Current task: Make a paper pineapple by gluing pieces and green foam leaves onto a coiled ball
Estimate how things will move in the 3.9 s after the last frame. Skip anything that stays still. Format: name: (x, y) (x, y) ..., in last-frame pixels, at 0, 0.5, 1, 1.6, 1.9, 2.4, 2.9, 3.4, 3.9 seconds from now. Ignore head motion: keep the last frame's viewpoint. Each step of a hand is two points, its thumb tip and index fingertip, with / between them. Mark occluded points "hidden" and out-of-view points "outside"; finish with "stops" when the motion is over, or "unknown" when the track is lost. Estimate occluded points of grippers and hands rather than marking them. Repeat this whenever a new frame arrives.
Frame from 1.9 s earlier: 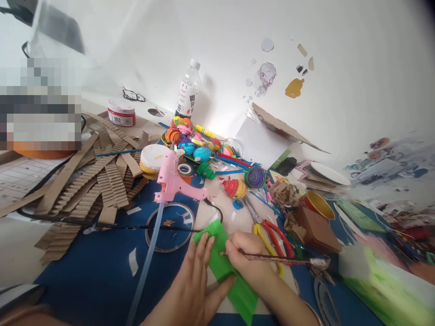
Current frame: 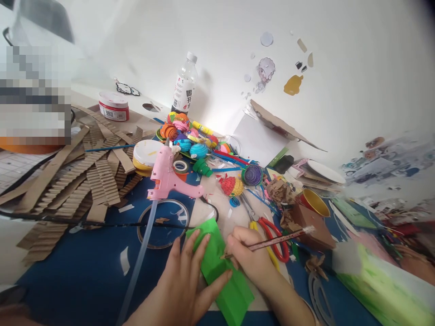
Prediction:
patterned pencil: (268, 243) (270, 254) (266, 243) (269, 256) (271, 252) (272, 250) (271, 246) (268, 248) (287, 251)
left hand: (213, 307)/(233, 274) (207, 297)/(229, 282) (213, 307)/(240, 279) (211, 305)/(237, 291) (215, 310)/(238, 291) (215, 305)/(243, 290) (208, 303)/(237, 287) (211, 302)/(235, 285) (208, 305)/(235, 293)
right hand: (229, 237)/(240, 258) (225, 241)/(239, 258) (226, 242)/(242, 258) (225, 240)/(239, 254) (228, 238)/(242, 253) (230, 238)/(243, 252) (230, 239)/(244, 254) (226, 244)/(242, 260) (238, 231)/(245, 253)

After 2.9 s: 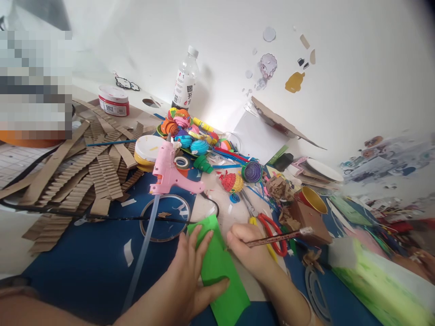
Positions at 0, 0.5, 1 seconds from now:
patterned pencil: (271, 240) (267, 241) (285, 244)
right hand: (231, 233)/(244, 247) (226, 238)/(242, 253) (238, 225)/(245, 247)

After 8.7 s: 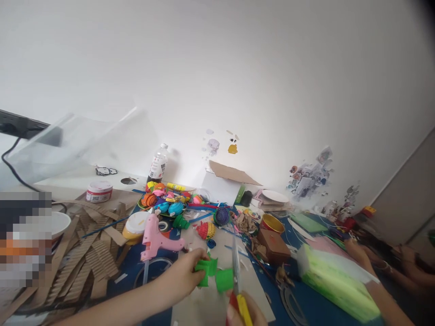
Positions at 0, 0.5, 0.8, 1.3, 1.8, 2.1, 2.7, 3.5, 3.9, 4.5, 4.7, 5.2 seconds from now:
green foam sheet: (203, 270) (214, 289) (203, 243) (194, 222) (192, 219) (190, 217) (188, 213) (193, 222) (197, 228) (198, 227) (199, 228) (197, 234)
red and yellow scissors: hidden (214, 263) (199, 256) (191, 239) (188, 236) (187, 234) (184, 230) (189, 241) (195, 242) (218, 225) (217, 228) (214, 229)
larger green foam offcut: (212, 266) (212, 266) (212, 266) (212, 266) (212, 266) (212, 266) (228, 249) stops
smaller green foam offcut: (224, 280) (224, 280) (224, 280) (224, 280) (218, 267) (226, 249) (240, 237) stops
left hand: (210, 274)/(210, 264) (229, 276)/(223, 284) (214, 232)/(213, 239) (205, 213)/(201, 213) (202, 209)/(199, 209) (200, 206)/(197, 207) (198, 204)/(197, 204) (202, 213)/(200, 217) (205, 215)/(204, 220) (198, 216)/(195, 223) (206, 224)/(202, 230) (196, 236)/(198, 231)

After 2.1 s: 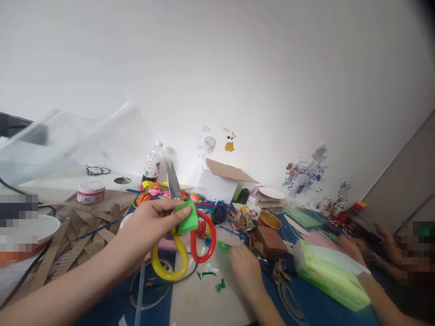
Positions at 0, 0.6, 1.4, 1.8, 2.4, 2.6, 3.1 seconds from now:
green foam sheet: (186, 217) (184, 213) (190, 223) (193, 229) (195, 227) (196, 227) (194, 234)
red and yellow scissors: (183, 235) (180, 231) (186, 242) (191, 243) (216, 224) (214, 227) (211, 228)
larger green foam offcut: (204, 253) (225, 248) stops
smaller green foam offcut: (224, 247) (238, 235) stops
left hand: (196, 206)/(193, 207) (194, 204)/(193, 204) (199, 213)/(197, 217) (202, 215)/(201, 220) (195, 216)/(192, 223) (203, 224)/(198, 230) (193, 236)/(195, 230)
right hand: (232, 252)/(228, 258) (230, 262)/(232, 244) (242, 239)/(241, 246) (210, 242)/(191, 244) (202, 234)/(193, 224) (200, 232)/(205, 212) (198, 241)/(201, 214)

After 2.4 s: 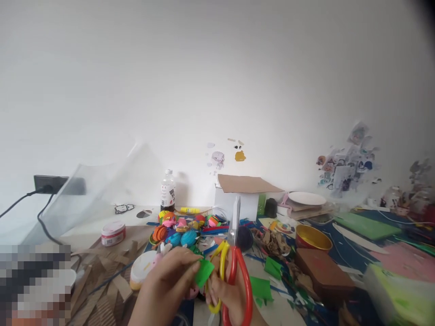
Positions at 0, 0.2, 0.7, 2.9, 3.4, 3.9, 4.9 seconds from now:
green foam sheet: (204, 272) (205, 273) (203, 283) (165, 265) (169, 265) stops
red and yellow scissors: (232, 263) (230, 267) (225, 271) hidden hidden (203, 291) hidden
left hand: (200, 258)/(199, 266) (210, 270)/(207, 278) (202, 287)/(205, 276) (179, 250)/(170, 280) (184, 251)/(175, 278) (187, 253)/(176, 281) (185, 251)/(176, 275)
right hand: (213, 282)/(206, 264) (211, 280)/(219, 245) (207, 295)/(211, 251) unknown

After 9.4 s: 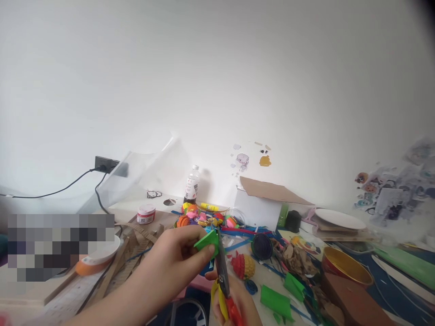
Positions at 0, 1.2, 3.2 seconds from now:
right hand: (220, 306)/(199, 277) (223, 295)/(200, 276) (219, 302)/(205, 274)

